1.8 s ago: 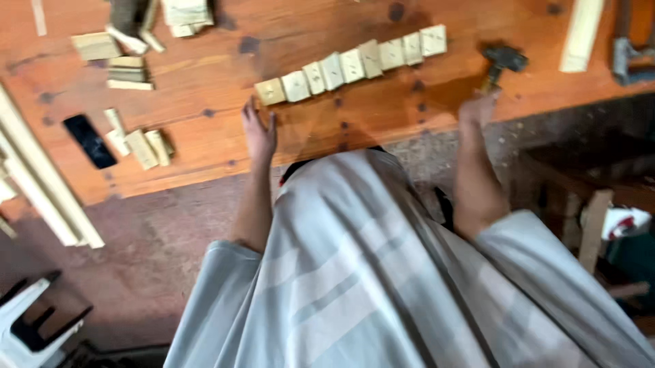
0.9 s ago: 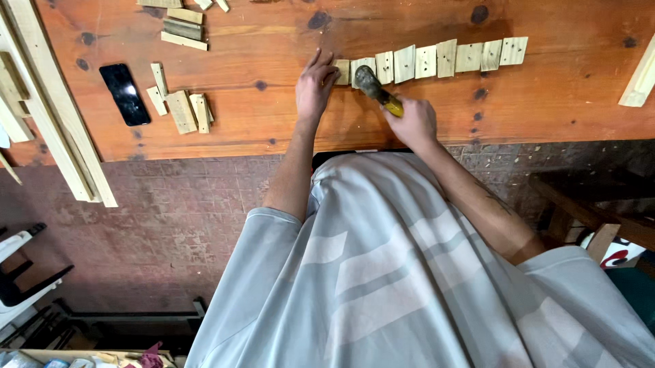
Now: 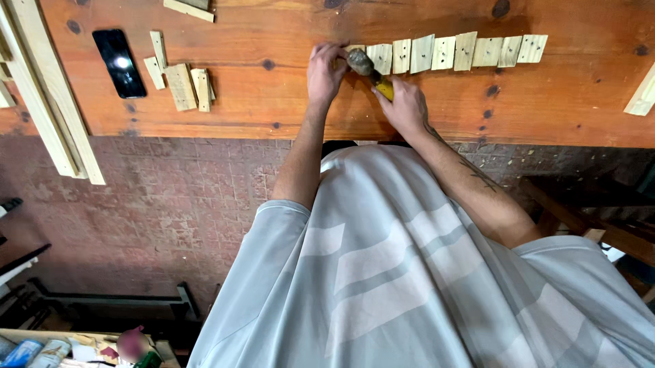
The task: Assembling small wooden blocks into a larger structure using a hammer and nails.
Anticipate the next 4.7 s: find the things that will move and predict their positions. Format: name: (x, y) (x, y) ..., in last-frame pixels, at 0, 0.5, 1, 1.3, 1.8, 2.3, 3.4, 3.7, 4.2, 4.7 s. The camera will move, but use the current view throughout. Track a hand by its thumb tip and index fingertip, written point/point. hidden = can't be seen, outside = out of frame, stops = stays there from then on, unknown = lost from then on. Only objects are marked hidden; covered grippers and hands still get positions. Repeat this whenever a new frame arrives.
ball-peen hammer with yellow handle: (372, 74) (371, 73) (376, 64) (361, 77) (383, 76) (443, 55) (554, 95) (562, 94) stops
row of nailed wooden blocks: (443, 53) (443, 53) (443, 53) (443, 53) (443, 53) (443, 53) (443, 53) (443, 53) (423, 25) outside
left hand: (341, 65)/(347, 60) (349, 70)/(339, 44) (347, 75)/(339, 43) (345, 73)/(338, 43) (346, 73)/(337, 42) (346, 72)/(346, 52) (366, 127)/(356, 110) (350, 95)/(328, 80) (337, 58)/(306, 41) (347, 9)/outside
right hand: (373, 90)/(387, 84) (371, 88)/(389, 82) (372, 83)/(391, 82) (372, 92)/(387, 85) (382, 94)/(398, 85) (432, 75)/(448, 78) (522, 101)/(545, 103) (522, 45)/(519, 47) (522, 24)/(505, 31) outside

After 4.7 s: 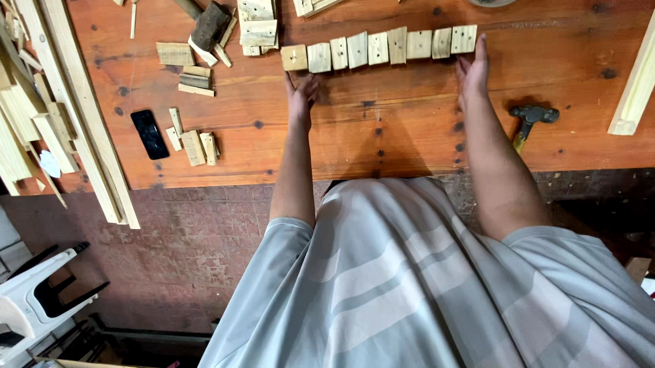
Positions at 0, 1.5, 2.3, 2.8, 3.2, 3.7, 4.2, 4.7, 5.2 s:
row of nailed wooden blocks: (379, 48) (371, 44) (371, 44) (370, 42) (367, 68) (373, 42) outside outside outside
speckled wooden slat with pointed end: hidden outside outside outside outside (455, 20) (450, 54) stops
speckled wooden slat with square ends: hidden outside hidden hidden hidden (479, 13) (469, 52) stops
left hand: (311, 80)/(287, 71) (359, 158)/(359, 151) (365, 66)/(340, 72) (342, 69)/(329, 19) (332, 97)/(330, 72) (369, 101)/(345, 88) outside outside (319, 4)/outside
right hand: (483, 41)/(476, 41) (402, 186)/(407, 185) outside outside outside (437, 75)/(474, 51) (434, 106)/(475, 78) (430, 103)/(472, 76) (433, 100)/(476, 77)

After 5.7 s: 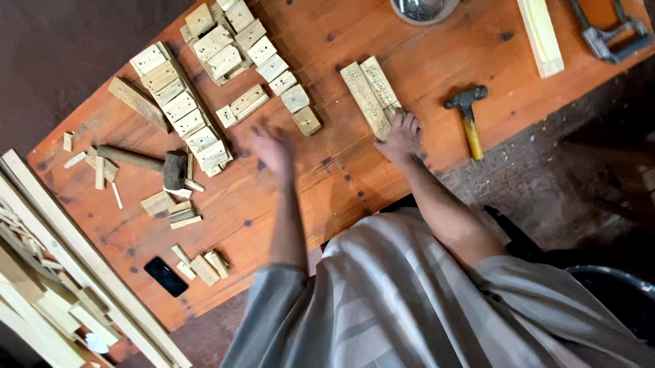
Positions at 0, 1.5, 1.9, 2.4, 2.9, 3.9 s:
speckled wooden slat with pointed end: (364, 100) (363, 141) stops
speckled wooden slat with square ends: (383, 92) (379, 111) (385, 110) (385, 106) (384, 113) (383, 123)
small narrow wooden strip with holes: (216, 265) (216, 265) (216, 265) (216, 265) (206, 266) (366, 101)
left hand: (283, 131)/(270, 120) (388, 181)/(360, 169) (336, 206)/(317, 205) (233, 255)/(219, 258) (224, 257)/(218, 263) (374, 136)/(344, 129)
right hand: (376, 142)/(399, 111) (391, 158)/(396, 139) (401, 154)/(404, 136) (378, 164)/(377, 155) (380, 168)/(380, 160) (371, 106)/(364, 94)

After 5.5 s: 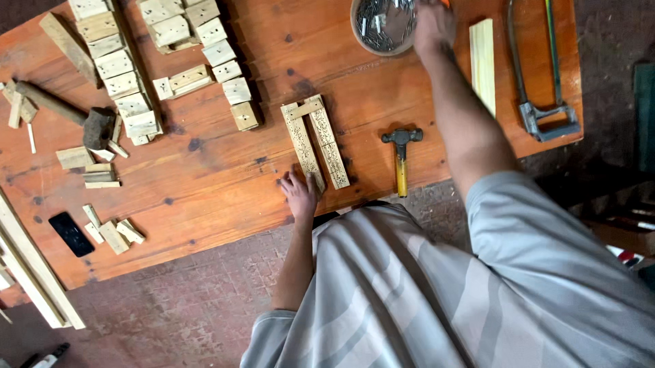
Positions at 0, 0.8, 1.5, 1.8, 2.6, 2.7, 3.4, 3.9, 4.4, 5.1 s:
ball-peen hammer with yellow handle: (401, 156) (401, 156) (401, 156) (401, 156) (401, 156) (401, 156) (401, 156) (401, 156) (401, 156) (413, 141)
small narrow wooden strip with holes: (306, 108) (306, 108) (306, 108) (306, 108) (318, 98) stops
left hand: (310, 176)/(295, 166) (298, 173)/(284, 169) (297, 174)/(284, 171) (296, 175)/(283, 170) (313, 105)/(316, 101) (312, 108)/(314, 104) (313, 111)/(317, 104) (310, 110)/(314, 104) (309, 109)/(316, 101) (312, 118)/(309, 106)

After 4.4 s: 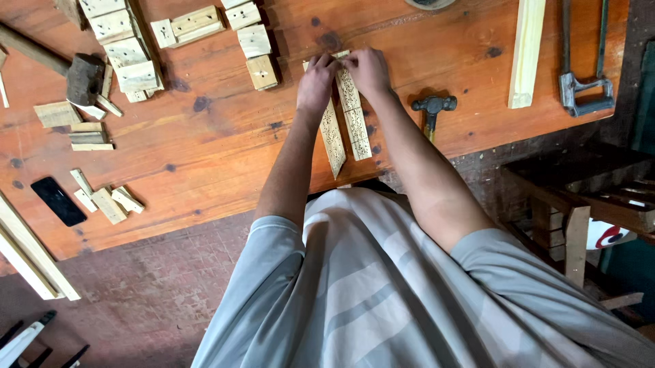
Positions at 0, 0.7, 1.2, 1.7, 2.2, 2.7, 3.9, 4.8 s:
ball-peen hammer with yellow handle: (431, 119) (437, 118) (379, 93) (358, 74) (356, 75) (363, 69) (436, 103) (432, 103)
left hand: (329, 75)/(338, 66) (333, 87)/(330, 72) (338, 91)/(331, 64) (335, 92)/(330, 63) (335, 92)/(328, 64) (339, 91)/(332, 63) (377, 189)/(379, 187) (350, 148)/(368, 157)
right hand: (343, 62)/(347, 67) (424, 130)/(440, 131) (377, 103)/(385, 116) (364, 89)/(372, 96) (362, 89)/(371, 98) (366, 84)/(375, 95) (420, 117)/(438, 109) (417, 115)/(435, 109)

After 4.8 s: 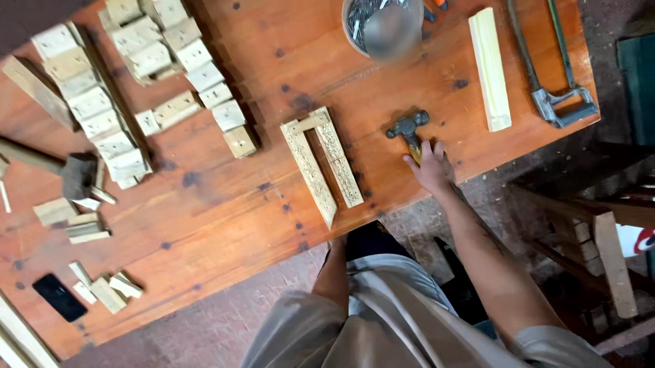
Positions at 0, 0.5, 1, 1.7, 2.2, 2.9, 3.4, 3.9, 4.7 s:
small narrow wooden strip with holes: (309, 123) (309, 123) (309, 123) (309, 123) (309, 123) (309, 123) (309, 123) (309, 123) (299, 132)
small metal nail: hidden hidden hidden hidden hidden hidden hidden (318, 116) (298, 129)
left hand: (347, 196)/(367, 202) (360, 191)/(370, 199) (359, 236)/(356, 227) (342, 220)/(342, 223) (324, 216)/(326, 217) (322, 186)/(303, 178) (321, 185)/(302, 170) (313, 165)/(287, 153) (304, 142)/(294, 129)
right hand: (405, 157)/(422, 148) (407, 157)/(424, 148) (403, 157)/(417, 144) (376, 42)/(370, 45) (374, 34)/(373, 32) (374, 34)/(375, 34) (364, 40)/(367, 38) (324, 111)/(323, 107) (307, 130)/(301, 125)

